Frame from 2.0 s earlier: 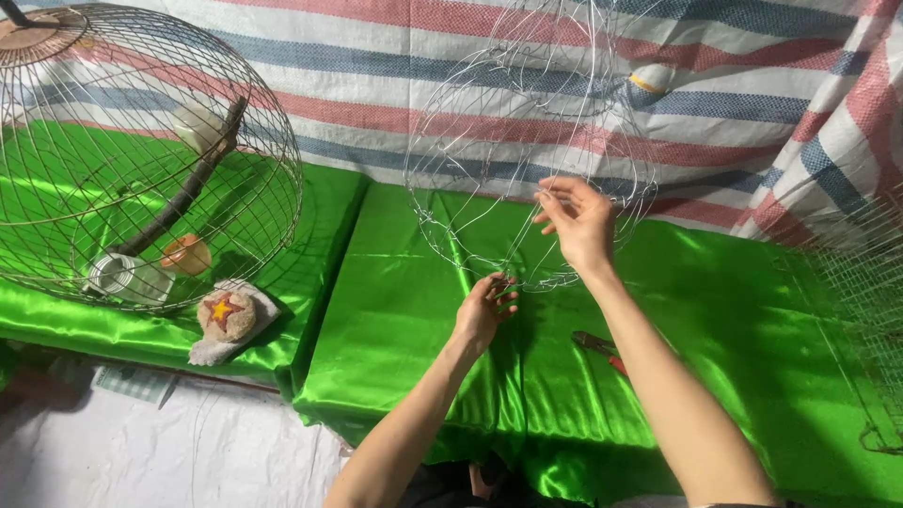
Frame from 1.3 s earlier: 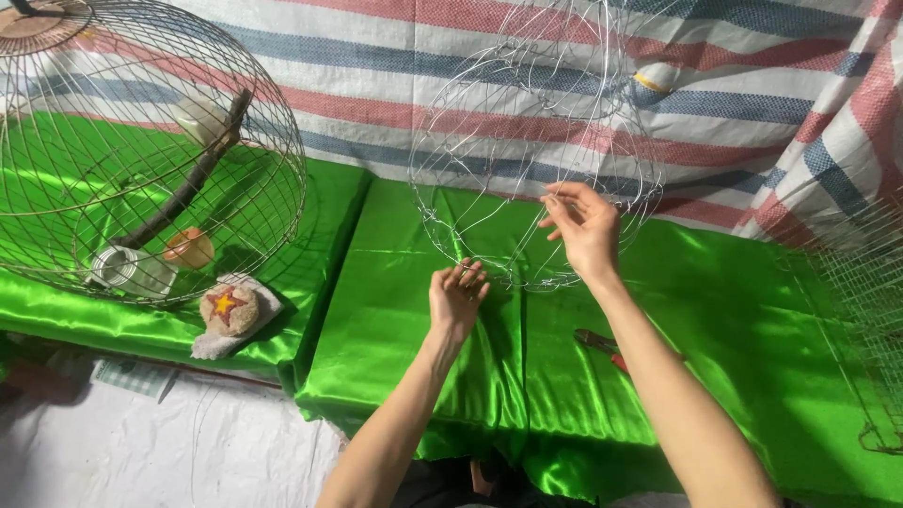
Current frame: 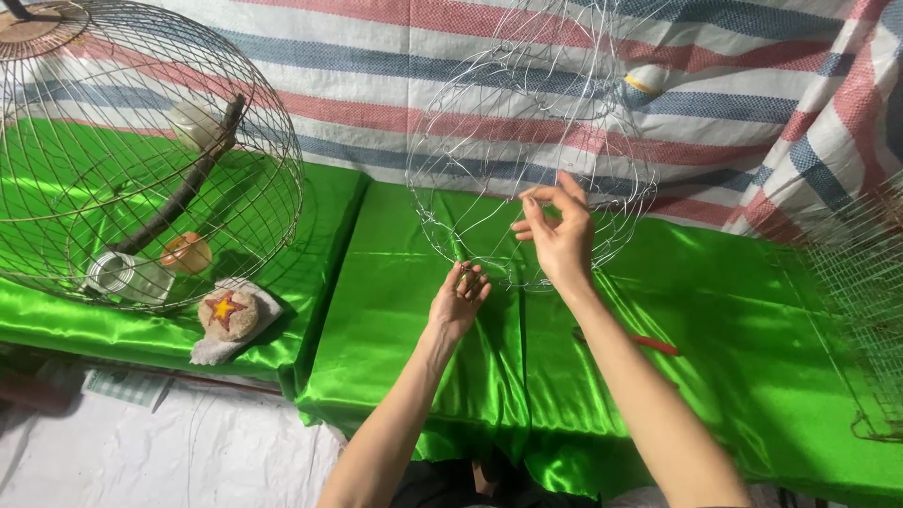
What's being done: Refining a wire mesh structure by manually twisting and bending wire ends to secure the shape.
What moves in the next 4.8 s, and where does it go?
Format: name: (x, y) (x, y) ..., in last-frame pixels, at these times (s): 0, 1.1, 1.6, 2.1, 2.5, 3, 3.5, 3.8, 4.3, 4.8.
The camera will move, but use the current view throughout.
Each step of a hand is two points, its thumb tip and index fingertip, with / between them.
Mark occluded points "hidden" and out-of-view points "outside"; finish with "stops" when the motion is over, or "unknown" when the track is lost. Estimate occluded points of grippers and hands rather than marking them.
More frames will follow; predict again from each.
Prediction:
left hand: (457, 261)/(466, 261) (483, 288)/(488, 270) (484, 282)/(489, 275) (498, 286)/(502, 276) (502, 280)/(503, 273) (479, 272)/(501, 268) (490, 276)/(496, 265) (490, 275)/(496, 267) (487, 279)/(491, 274) (480, 290)/(478, 282)
right hand: (529, 206)/(523, 204) (565, 204)/(559, 204) (555, 203)/(550, 205) (554, 197)/(549, 197) (559, 186)/(554, 186) (559, 181)/(555, 179) (564, 184)/(558, 180) (565, 181)/(559, 179) (560, 188)/(553, 186) (559, 193)/(552, 191)

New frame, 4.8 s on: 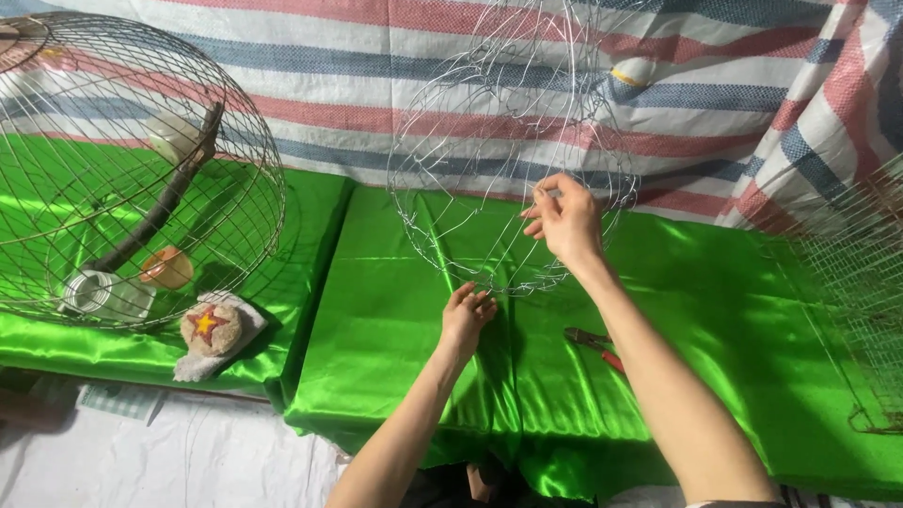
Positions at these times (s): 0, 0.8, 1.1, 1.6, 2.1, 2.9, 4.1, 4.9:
left hand: (470, 293)/(468, 284) (489, 276)/(489, 271) (489, 278)/(489, 274) (470, 287)/(475, 278) (478, 265)/(484, 264) (479, 278)/(480, 257) (492, 288)/(493, 285) (491, 284)/(492, 282)
right hand: (541, 194)/(535, 192) (539, 194)/(533, 191) (539, 196)/(535, 195) (540, 191)/(535, 190) (540, 183)/(536, 181) (537, 194)/(532, 192) (551, 178)/(555, 151) (633, 111)/(627, 97)

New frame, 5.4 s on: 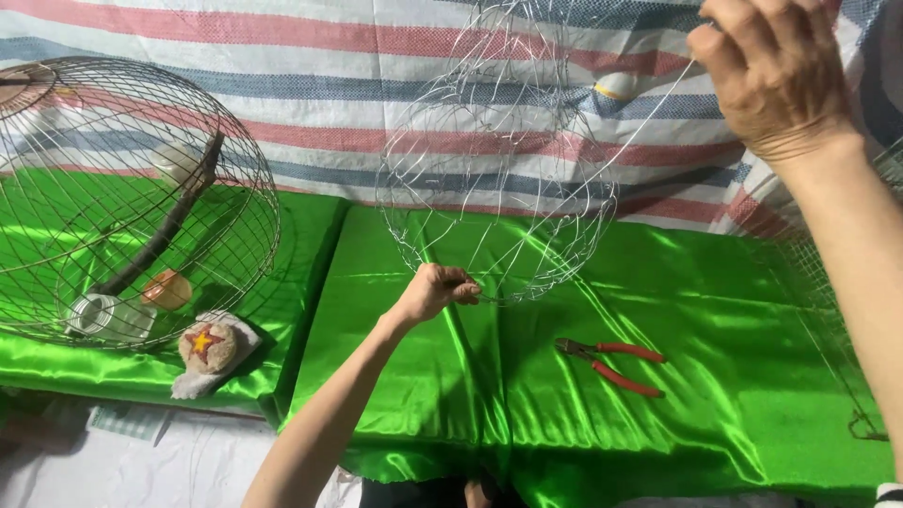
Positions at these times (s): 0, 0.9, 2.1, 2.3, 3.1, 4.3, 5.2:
left hand: (477, 293)/(479, 291) (490, 245)/(487, 254) (494, 235)/(491, 237) (495, 239)/(490, 241) (494, 243)/(491, 247) stops

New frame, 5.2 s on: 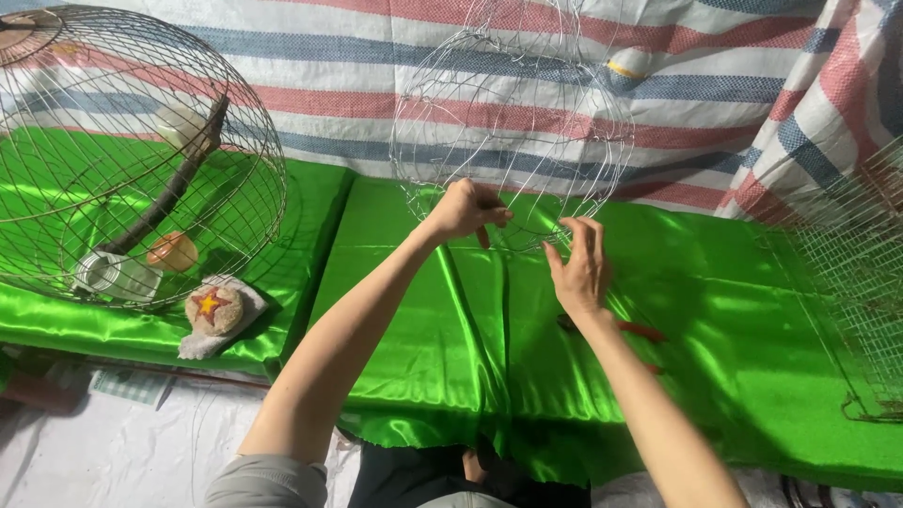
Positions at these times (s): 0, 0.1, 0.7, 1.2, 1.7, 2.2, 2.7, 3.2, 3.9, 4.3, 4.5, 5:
right hand: (550, 242)/(565, 221) (551, 243)/(563, 220) (549, 240)/(553, 236) (553, 235)/(556, 233) (553, 238)/(554, 234) (558, 242)/(561, 230) (521, 224)/(525, 212) (485, 246)/(491, 237) (481, 247)/(484, 255) (497, 255)/(500, 256) (503, 255)/(501, 253) (503, 260)/(502, 247)

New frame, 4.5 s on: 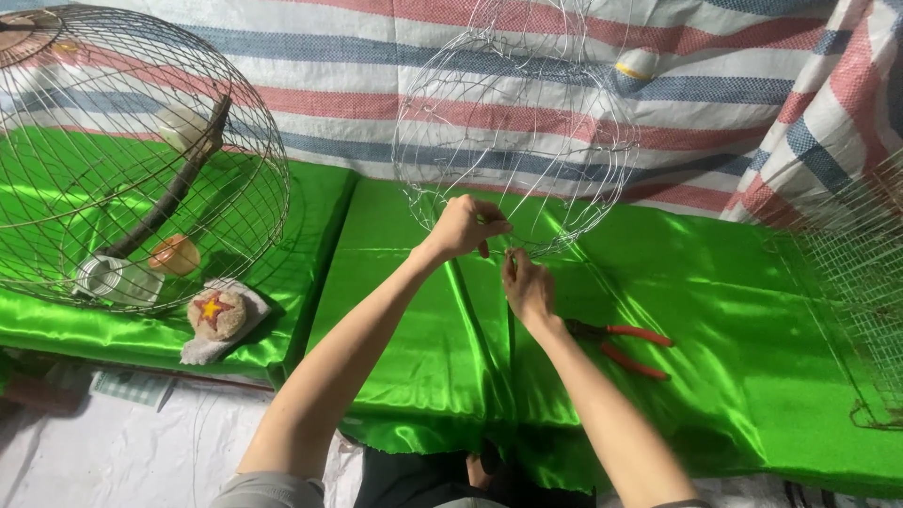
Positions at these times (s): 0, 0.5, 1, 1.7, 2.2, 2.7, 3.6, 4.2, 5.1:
left hand: (508, 227)/(509, 227) (508, 229)/(509, 228) (508, 229)/(509, 229) (508, 231)/(508, 231) (505, 243)/(505, 243) (504, 254)/(502, 253) (505, 249)/(504, 247) (502, 254)/(496, 246) (486, 253)/(481, 258)
right hand: (509, 261)/(506, 258) (508, 266)/(508, 252) (510, 266)/(507, 252) (521, 279)/(516, 268) (519, 275)/(512, 266) (583, 214)/(584, 185) (525, 266)/(514, 244) (517, 268)/(507, 259) (502, 260)/(504, 273)

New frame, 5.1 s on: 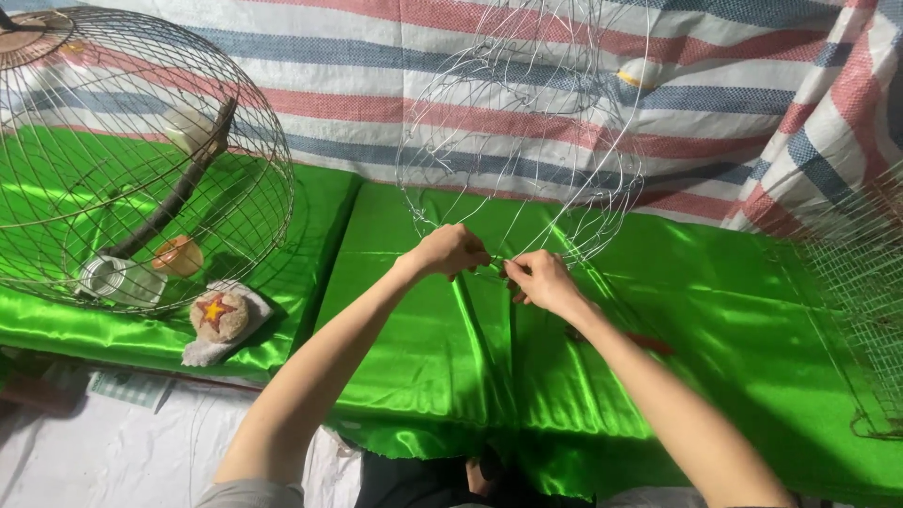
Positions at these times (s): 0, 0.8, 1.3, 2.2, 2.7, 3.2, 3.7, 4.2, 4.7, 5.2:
left hand: (489, 259)/(484, 264) (489, 258)/(487, 264) (491, 262)/(490, 267) (510, 253)/(514, 248) (517, 257)/(515, 252) (516, 235)/(514, 233) (504, 288)/(503, 286) (502, 299)/(504, 295) stops
right hand: (505, 266)/(506, 279) (507, 267)/(509, 276) (512, 270)/(512, 277) (518, 252)/(515, 252) (521, 252)/(518, 243) (575, 268)/(566, 264) (650, 198)/(641, 186) (629, 117)/(629, 92) (650, 70)/(656, 58) (675, 67)/(664, 69)

